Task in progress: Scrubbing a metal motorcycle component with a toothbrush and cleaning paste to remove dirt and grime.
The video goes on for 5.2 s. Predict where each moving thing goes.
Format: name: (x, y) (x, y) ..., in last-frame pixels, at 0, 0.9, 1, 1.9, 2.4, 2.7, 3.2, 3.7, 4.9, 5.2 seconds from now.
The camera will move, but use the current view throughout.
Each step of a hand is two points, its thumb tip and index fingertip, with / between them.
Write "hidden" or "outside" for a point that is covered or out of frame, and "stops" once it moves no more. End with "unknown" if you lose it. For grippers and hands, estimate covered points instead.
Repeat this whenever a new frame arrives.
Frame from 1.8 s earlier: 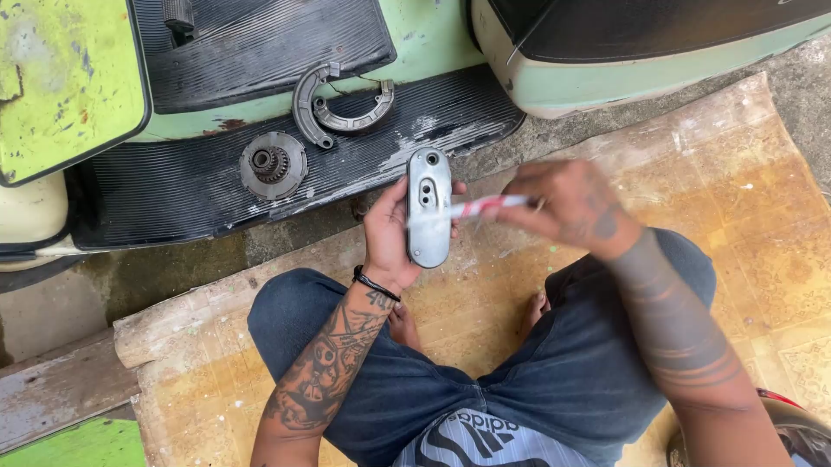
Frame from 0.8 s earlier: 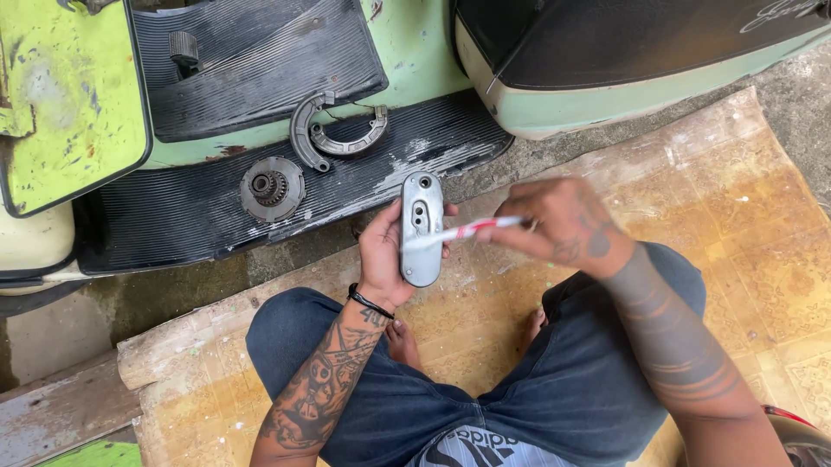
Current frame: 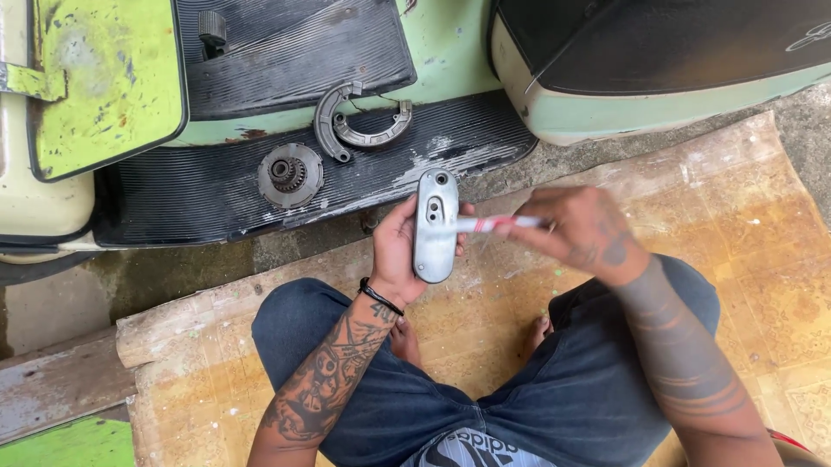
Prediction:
red and white toothbrush: (488, 226) (509, 182) (473, 242) (502, 195) (522, 171) (526, 174) (485, 259) (525, 172) (502, 208) (503, 215)
left hand: (409, 192)/(453, 194) (411, 199)/(449, 188) (412, 198)/(448, 185) (426, 204)/(451, 183) (417, 201)/(455, 197) (413, 198)/(454, 202) (410, 193)/(456, 202) stops
right hand: (500, 222)/(516, 225) (517, 201)/(532, 197) (492, 250)/(503, 245) (514, 201)/(523, 203) (534, 178)/(553, 181) (537, 183)/(558, 189) (497, 259)/(513, 262) (537, 177)/(558, 180) (522, 205)/(533, 220) (516, 211)/(529, 218)

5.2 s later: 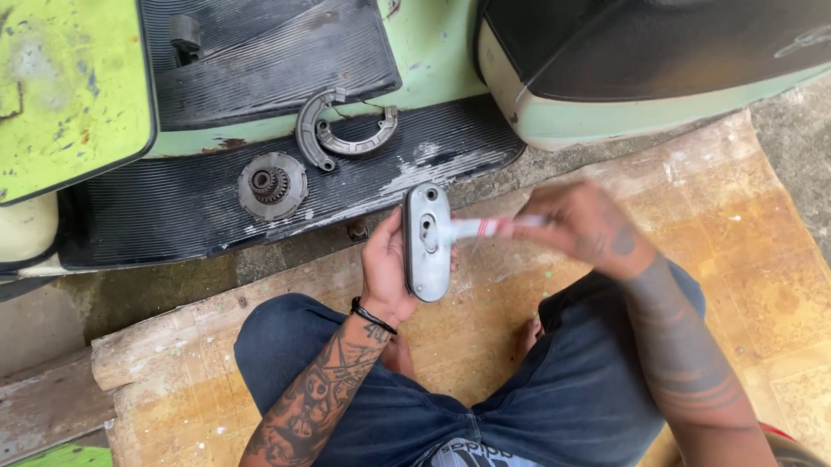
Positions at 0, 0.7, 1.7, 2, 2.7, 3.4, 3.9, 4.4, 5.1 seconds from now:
red and white toothbrush: (491, 227) (509, 190) (500, 201) (487, 223) (495, 207) (503, 196) (472, 258) (500, 199) (498, 205)
left hand: (392, 208)/(434, 208) (394, 207)/(450, 201) (398, 214)/(449, 210) (397, 210)/(445, 213) (402, 215)/(436, 216) (414, 213)/(447, 216) stops
right hand: (504, 223)/(518, 230) (524, 195)/(536, 197) (516, 202)/(532, 210) (503, 222)/(517, 224) (514, 212)/(530, 212) (519, 201)/(538, 205) (486, 259)/(504, 255) (517, 205)/(537, 209) (517, 209)/(536, 213)

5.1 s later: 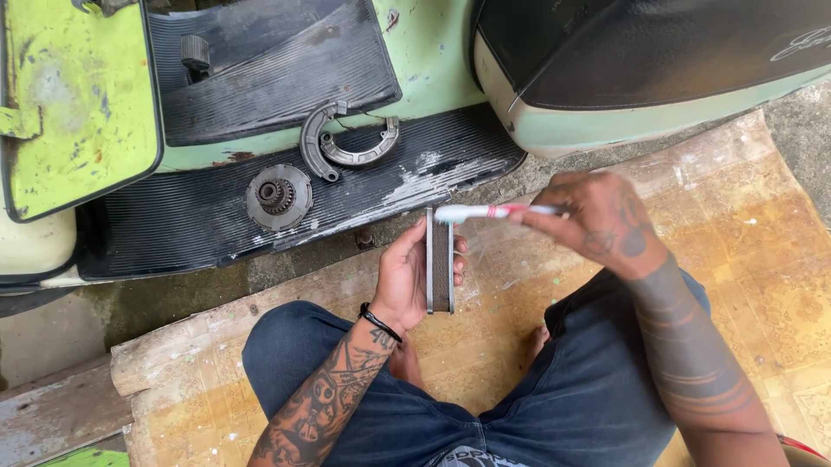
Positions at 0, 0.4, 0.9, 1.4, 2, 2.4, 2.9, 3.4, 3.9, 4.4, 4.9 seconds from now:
red and white toothbrush: (497, 211) (484, 239) (488, 226) (482, 247) (499, 212) (484, 246) (493, 218) (481, 242) (486, 230) (478, 255) (487, 228)
right hand: (515, 215)/(535, 218) (499, 235)/(518, 239) (505, 223)/(523, 229) (495, 244)/(514, 246) (516, 217)/(538, 221) (497, 242)/(517, 243) (510, 216)/(531, 220) (496, 238)/(516, 239) (502, 228)/(524, 235) (492, 253)/(514, 255) (501, 229)/(526, 232)

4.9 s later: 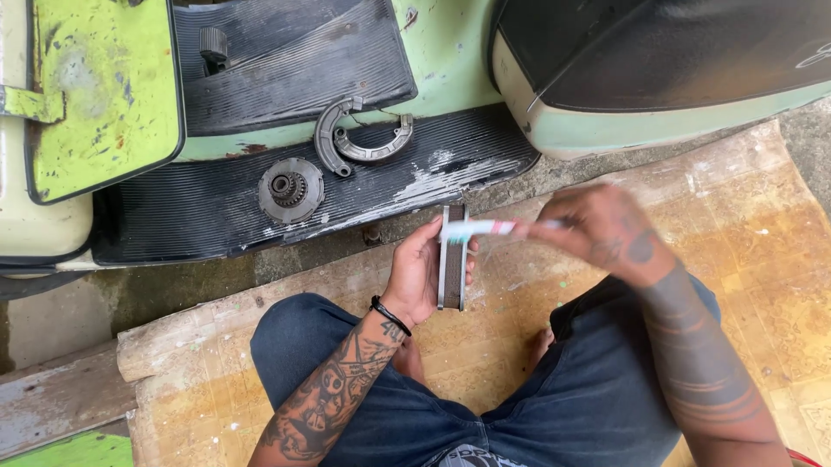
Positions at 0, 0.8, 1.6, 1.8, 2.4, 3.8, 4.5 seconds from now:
red and white toothbrush: (503, 227) (503, 234) (479, 283) (509, 226) (500, 240) (516, 217) (510, 226)
right hand: (518, 229)/(542, 232) (520, 233)/(541, 234) (490, 285)/(516, 279) (523, 227)/(548, 225) (512, 243)/(537, 240) (534, 228)/(561, 229) (526, 233)/(546, 226)

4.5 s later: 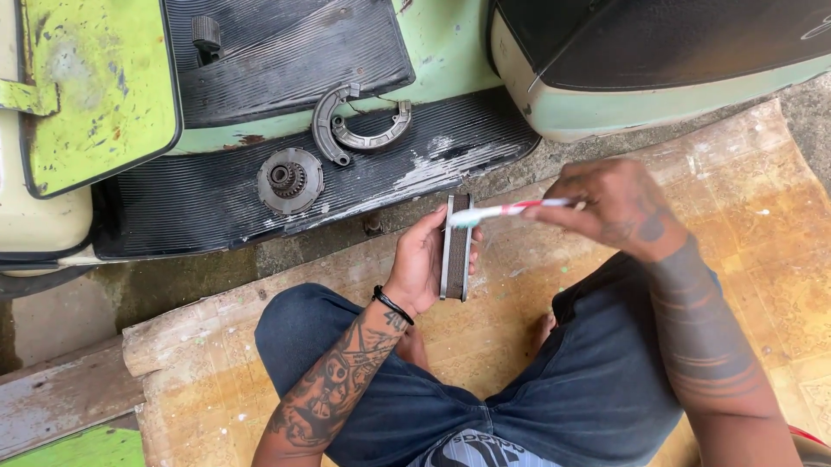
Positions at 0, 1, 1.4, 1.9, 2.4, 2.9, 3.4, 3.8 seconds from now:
red and white toothbrush: (512, 209) (496, 231) (510, 206) (495, 245) (502, 227) (512, 216) (483, 262) (496, 223)
left hand: (436, 205)/(472, 216) (439, 202)/(471, 209) (436, 202)/(471, 211) (440, 203)/(473, 211) (439, 205)/(472, 210) (440, 205)/(474, 212) (442, 204)/(475, 211) (452, 200)/(484, 204)
right hand: (527, 214)/(548, 207) (513, 232)/(533, 221) (530, 210)/(549, 202) (509, 244)/(531, 231) (520, 228)/(540, 224) (528, 217)/(550, 210) (498, 262)/(523, 253) (517, 228)/(533, 217)

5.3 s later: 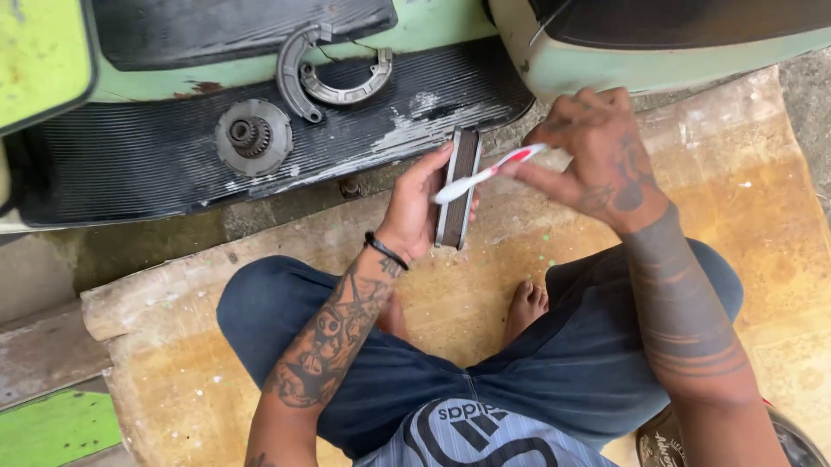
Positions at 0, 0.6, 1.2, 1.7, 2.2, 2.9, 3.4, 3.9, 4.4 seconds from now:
oval metal air filter: (458, 188) (455, 197) (452, 197) (449, 198) (448, 197) (449, 201) (447, 200) (451, 204) (443, 200)
red and white toothbrush: (493, 170) (515, 150) (511, 150) (472, 200) (494, 154) (501, 146) (467, 193) (504, 149) (478, 194)
left hand: (442, 147)/(482, 151) (436, 151)/(479, 155) (433, 151)/(472, 154) (434, 153)/(478, 159) (430, 154)/(463, 154) (429, 153)/(469, 157) (428, 154)/(472, 163) (431, 158)/(468, 163) (423, 155)/(472, 159)
right hand: (497, 178)/(527, 149) (511, 165)/(544, 132) (513, 163)/(542, 125) (483, 201)/(507, 167) (494, 162)/(529, 128) (504, 152)/(537, 118) (476, 198)/(502, 162) (503, 157)/(540, 120) (485, 199)/(512, 162)

